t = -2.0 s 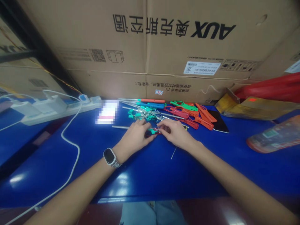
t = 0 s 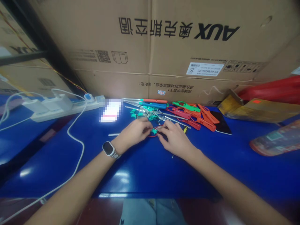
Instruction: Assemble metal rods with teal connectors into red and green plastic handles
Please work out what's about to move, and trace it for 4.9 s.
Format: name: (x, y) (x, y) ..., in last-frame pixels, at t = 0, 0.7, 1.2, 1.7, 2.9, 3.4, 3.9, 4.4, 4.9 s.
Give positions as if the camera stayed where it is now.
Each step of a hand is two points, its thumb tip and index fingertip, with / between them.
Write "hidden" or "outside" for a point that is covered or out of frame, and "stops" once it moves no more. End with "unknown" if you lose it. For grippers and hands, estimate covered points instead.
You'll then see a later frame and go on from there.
red handle half with teal connector and metal rod: (154, 133) (152, 132) (147, 132) (147, 129) (156, 128) (156, 128) (159, 129) (157, 129) (155, 130)
red plastic handle cover half: hidden hidden hidden hidden (178, 111) (164, 117) (167, 117) (163, 119) (165, 118)
left hand: (151, 129)/(153, 131) (143, 133)/(148, 124) (137, 131)/(140, 134) (139, 127)/(141, 131) (158, 112)/(158, 115) (148, 116)/(150, 116) (158, 133)/(156, 133) (156, 133)/(153, 135) (151, 122)/(153, 123)
right hand: (159, 134)/(157, 133) (157, 128)/(159, 132) (147, 132)/(146, 133) (146, 127)/(145, 130) (180, 110)/(180, 110) (162, 122)/(161, 117) (164, 120)/(164, 114) (161, 125)/(160, 116) (162, 120)/(160, 114)

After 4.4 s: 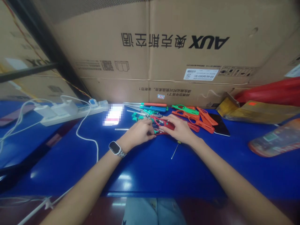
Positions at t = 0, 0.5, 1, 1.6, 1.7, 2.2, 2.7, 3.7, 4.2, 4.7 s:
red handle half with teal connector and metal rod: (157, 132) (155, 132) (156, 132) (157, 133) (157, 133) (156, 133) (154, 136) stops
red plastic handle cover half: (163, 122) (164, 121) (165, 121) (164, 121) (164, 123) (159, 129) (156, 133) stops
left hand: (155, 136)/(153, 137) (151, 125)/(153, 126) (152, 127)/(154, 127) (156, 137)/(156, 131) (155, 137)/(155, 130) (157, 137)/(150, 119) (152, 139)/(154, 116) (142, 135)/(153, 128) stops
right hand: (160, 127)/(160, 119) (162, 123)/(160, 117) (161, 123)/(161, 117) (161, 124)/(160, 118) (160, 126)/(159, 119) (160, 134)/(156, 126) (156, 139)/(153, 134) (153, 138)/(151, 133) (153, 138)/(150, 132) (152, 137)/(149, 131)

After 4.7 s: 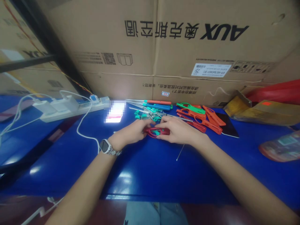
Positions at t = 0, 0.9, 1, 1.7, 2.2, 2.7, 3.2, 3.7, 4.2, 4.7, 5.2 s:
red plastic handle cover half: (158, 131) (161, 132) (161, 132) (161, 133) (161, 134) (161, 133) (159, 129) (159, 129) (160, 128) (160, 127) (161, 126)
left hand: (147, 133)/(157, 128) (153, 134)/(157, 132) (154, 131)/(155, 133) (153, 131)/(155, 133) (151, 131)/(154, 133) (150, 130)/(152, 132) (147, 127)/(149, 130) (146, 127)/(149, 130) (147, 127)/(149, 129) (160, 136)/(155, 124) (156, 125)/(158, 125)
right hand: (156, 137)/(153, 130) (156, 139)/(154, 133) (156, 139)/(155, 133) (163, 132)/(158, 128) (164, 137)/(163, 135) (171, 136)/(167, 132) (170, 134)/(166, 124) (169, 134)/(165, 127) (169, 131)/(166, 125) (168, 131)/(165, 124) (170, 131)/(170, 124)

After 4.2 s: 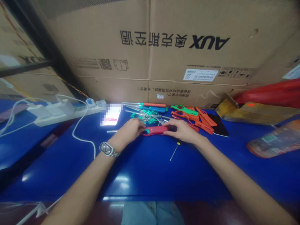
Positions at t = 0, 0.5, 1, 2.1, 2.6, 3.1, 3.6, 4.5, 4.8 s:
red plastic handle cover half: (155, 130) (155, 128) (157, 127) (155, 124) stops
left hand: (143, 129)/(145, 131) (155, 137)/(151, 126) (151, 126)/(154, 127) (154, 136)/(152, 127) (151, 131)/(153, 127) (150, 131)/(153, 128) (150, 131)/(153, 125) (155, 136)/(153, 127) (154, 135)/(154, 127)
right hand: (164, 132)/(161, 127) (163, 132)/(161, 125) (165, 132)/(165, 125) (163, 131)/(159, 130) (163, 130)/(158, 128) (162, 130)/(155, 129) (163, 130)/(155, 126) (160, 127)/(165, 130) (159, 128)/(167, 131)

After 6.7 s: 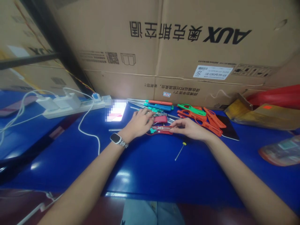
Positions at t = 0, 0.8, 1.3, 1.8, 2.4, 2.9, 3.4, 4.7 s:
red handle half with teal connector and metal rod: (158, 130) (159, 130) (160, 130) (159, 132) (158, 135) (155, 134) (150, 133) (152, 135)
left hand: (153, 118)/(156, 115) (159, 127)/(159, 131) (159, 127)/(160, 131) (162, 126)/(154, 131) (159, 128)/(153, 132) (146, 120)/(146, 119) (142, 129)/(146, 130) (150, 139)/(150, 130)
right hand: (169, 131)/(170, 132) (171, 127)/(169, 128) (170, 128)/(174, 129) (168, 130)/(171, 131) (165, 135)/(170, 138) (164, 134)/(169, 134) (152, 130)/(151, 132) (156, 128)/(152, 126)

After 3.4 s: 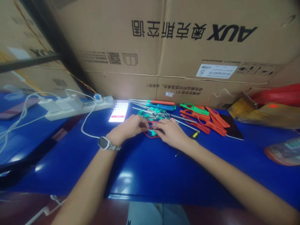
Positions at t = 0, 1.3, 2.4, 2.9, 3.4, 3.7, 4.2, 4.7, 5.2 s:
red handle half with teal connector and metal rod: (153, 134) (156, 135) (158, 134) stops
left hand: (145, 129)/(150, 131) (153, 139)/(153, 131) (148, 134)/(152, 135) (149, 134)/(153, 134) (156, 136)/(159, 133) (154, 133)/(156, 135) (154, 133)/(156, 133) (155, 140)/(154, 136) (155, 137)/(157, 130)
right hand: (156, 130)/(154, 132) (159, 128)/(155, 126) (163, 131)/(161, 132) (164, 132)/(162, 133) (165, 133)/(162, 135) (164, 136)/(161, 136) (162, 137)/(160, 134) (162, 138)/(160, 135) (162, 137)/(162, 137)

